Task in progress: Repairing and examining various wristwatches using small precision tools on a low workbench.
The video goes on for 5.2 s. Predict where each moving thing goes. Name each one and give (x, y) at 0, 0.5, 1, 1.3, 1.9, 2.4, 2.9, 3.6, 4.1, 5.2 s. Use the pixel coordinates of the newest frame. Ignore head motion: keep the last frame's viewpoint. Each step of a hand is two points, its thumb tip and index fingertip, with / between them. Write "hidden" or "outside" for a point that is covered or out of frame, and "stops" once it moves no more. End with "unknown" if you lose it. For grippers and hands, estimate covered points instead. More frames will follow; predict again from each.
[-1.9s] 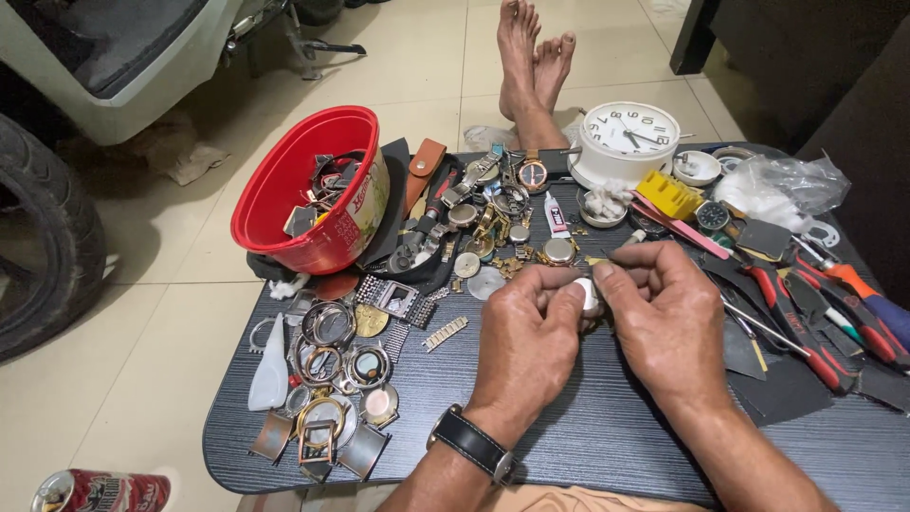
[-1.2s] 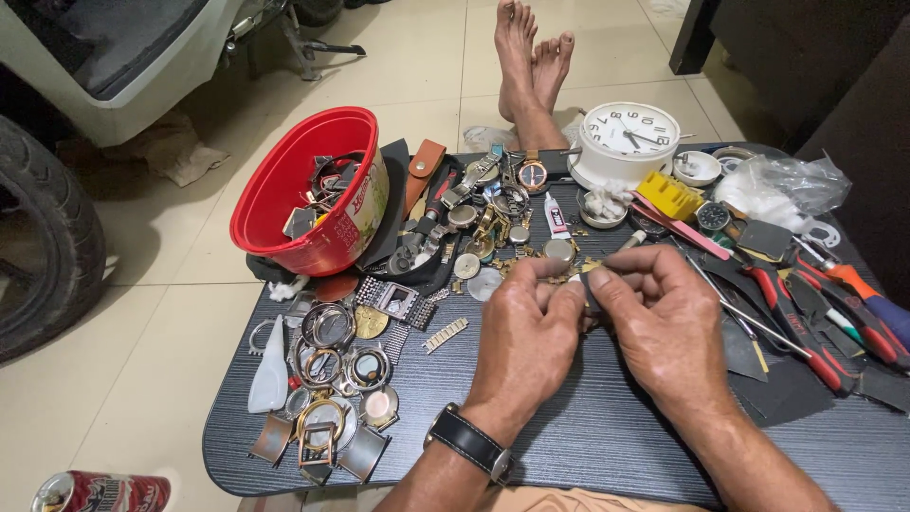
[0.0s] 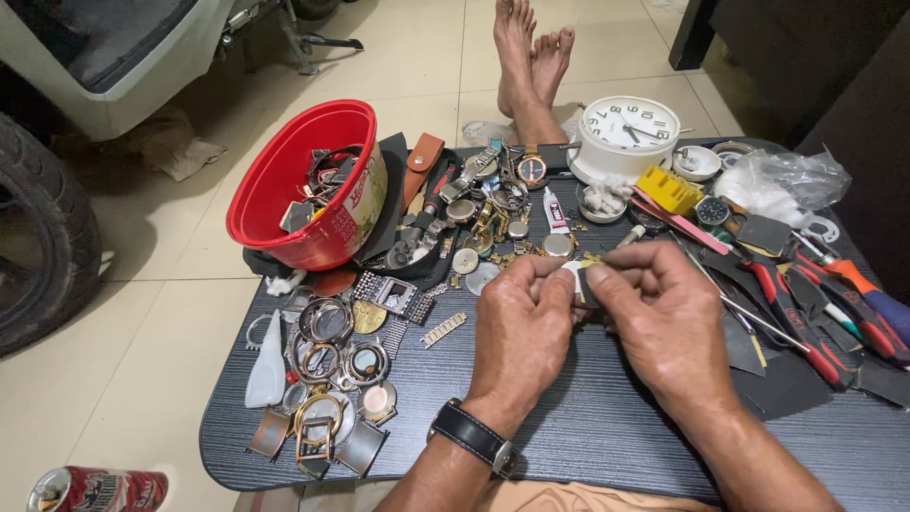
small folded piece of sandpaper: (587, 279) (610, 276) (591, 276) (587, 284) (600, 279) (605, 268) (593, 278) (591, 271) (586, 279) (589, 283)
left hand: (566, 280)/(571, 272) (572, 284)/(580, 279) (572, 280)/(582, 288) (564, 274)/(569, 277) (569, 277)/(570, 275) (576, 279)/(579, 287) (575, 284)/(578, 273) (573, 286)/(579, 282) (563, 278)/(569, 270) (565, 283)/(566, 276)
right hand: (599, 280)/(605, 266) (624, 260)/(631, 253) (601, 279)/(609, 264) (597, 285)/(609, 265) (609, 276)/(621, 256) (614, 265)/(624, 249) (606, 277)/(617, 256) (601, 276)/(614, 259) (595, 282)/(606, 261) (600, 284)/(614, 260)

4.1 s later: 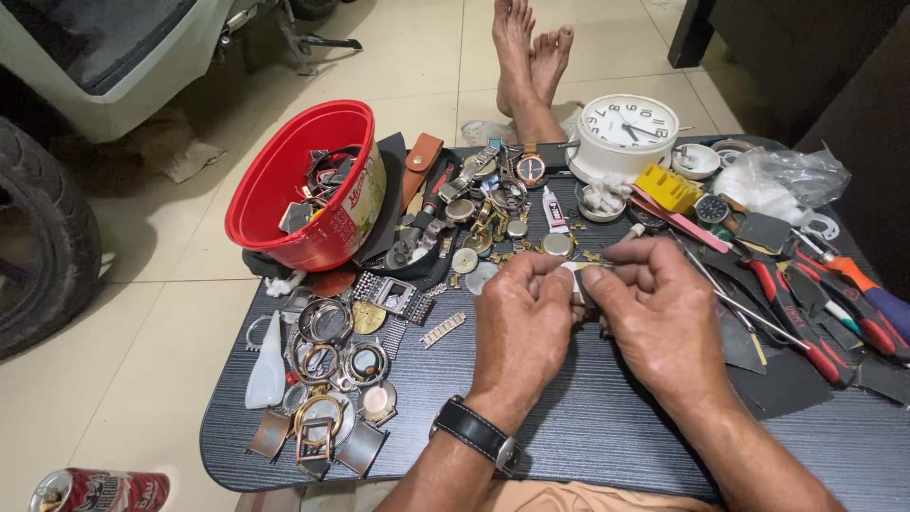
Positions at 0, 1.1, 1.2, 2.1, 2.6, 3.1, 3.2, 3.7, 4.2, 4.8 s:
small round white watch dial: (572, 277) (576, 282) (581, 287) (585, 290) (580, 285) (576, 281) (574, 278) (581, 283) stops
small folded piece of sandpaper: (586, 280) (589, 284) (596, 272) (598, 269) (592, 281) (606, 276) (589, 283) (615, 272) (605, 273) (598, 273)
left hand: (563, 279)/(569, 271) (565, 284)/(566, 277) (571, 289)/(575, 283) (572, 287)/(577, 284) (569, 284)/(572, 282) (563, 279)/(564, 278) (563, 279)/(565, 271) (570, 281)/(571, 270) (576, 281)/(579, 276) (573, 279)/(581, 307)
right hand: (595, 283)/(606, 261) (600, 285)/(614, 261) (603, 274)/(616, 257) (606, 273)/(616, 257) (601, 283)/(615, 262) (619, 267)/(631, 250) (597, 286)/(609, 264) (628, 261)/(641, 248) (617, 272)/(624, 254) (605, 277)/(615, 260)

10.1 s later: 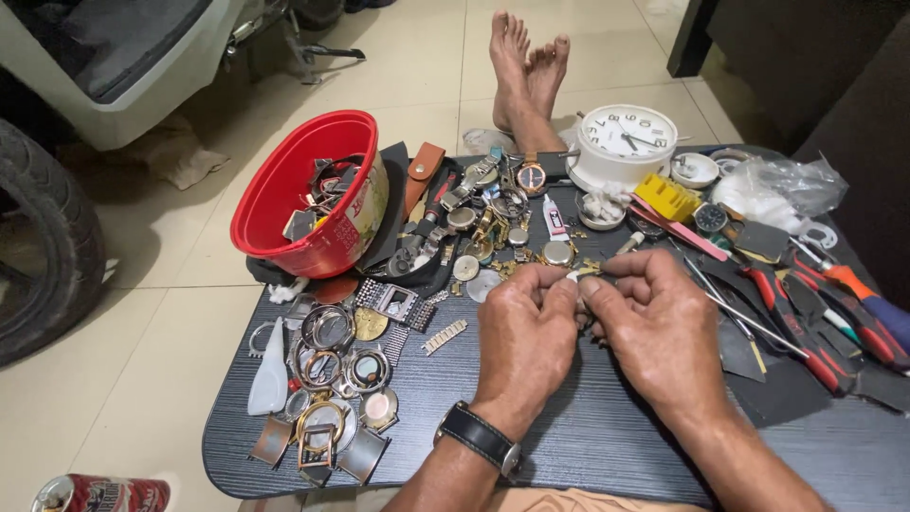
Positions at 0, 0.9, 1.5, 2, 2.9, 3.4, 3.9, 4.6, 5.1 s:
right hand: (592, 292)/(605, 275) (599, 283)/(609, 270) (603, 275)/(616, 265) (593, 285)/(603, 273) (595, 288)/(605, 268) (598, 291)/(604, 271) (606, 271)/(617, 259) (597, 289)/(606, 268) (599, 280)/(609, 265)

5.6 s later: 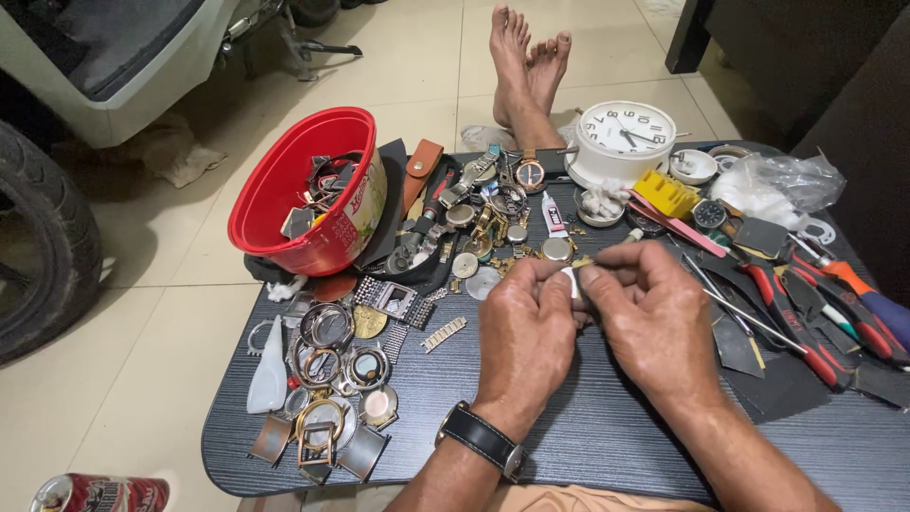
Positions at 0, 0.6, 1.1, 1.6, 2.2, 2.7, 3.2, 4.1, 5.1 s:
small folded piece of sandpaper: (582, 270) (587, 268) (600, 260) (593, 267) (583, 276) (607, 254) (586, 268) (581, 261) (585, 271)
right hand: (591, 281)/(599, 265) (595, 275)/(606, 264) (611, 282)/(611, 259) (599, 282)/(584, 282) (595, 275)/(605, 259) (609, 266)/(621, 245) (586, 284)/(602, 255) (580, 270)/(601, 258) (597, 272)/(605, 264)

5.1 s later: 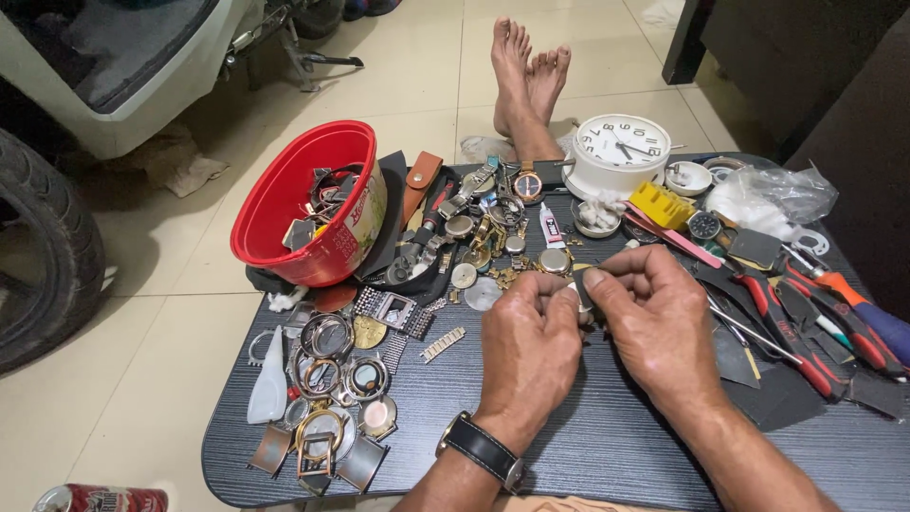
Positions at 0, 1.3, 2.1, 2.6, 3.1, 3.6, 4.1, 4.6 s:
left hand: (568, 297)/(573, 296) (559, 295)/(563, 296) (565, 296)/(578, 305) (554, 291)/(563, 289) (553, 288)/(559, 282) (560, 295)/(573, 297) (565, 289)/(573, 293) (560, 282)/(571, 288)
right hand: (595, 283)/(602, 275) (586, 293)/(597, 276) (595, 295)/(604, 271) (585, 299)/(596, 277) (587, 297)/(599, 278) (590, 296)/(602, 273) (592, 280)/(603, 264) (590, 295)/(592, 283)

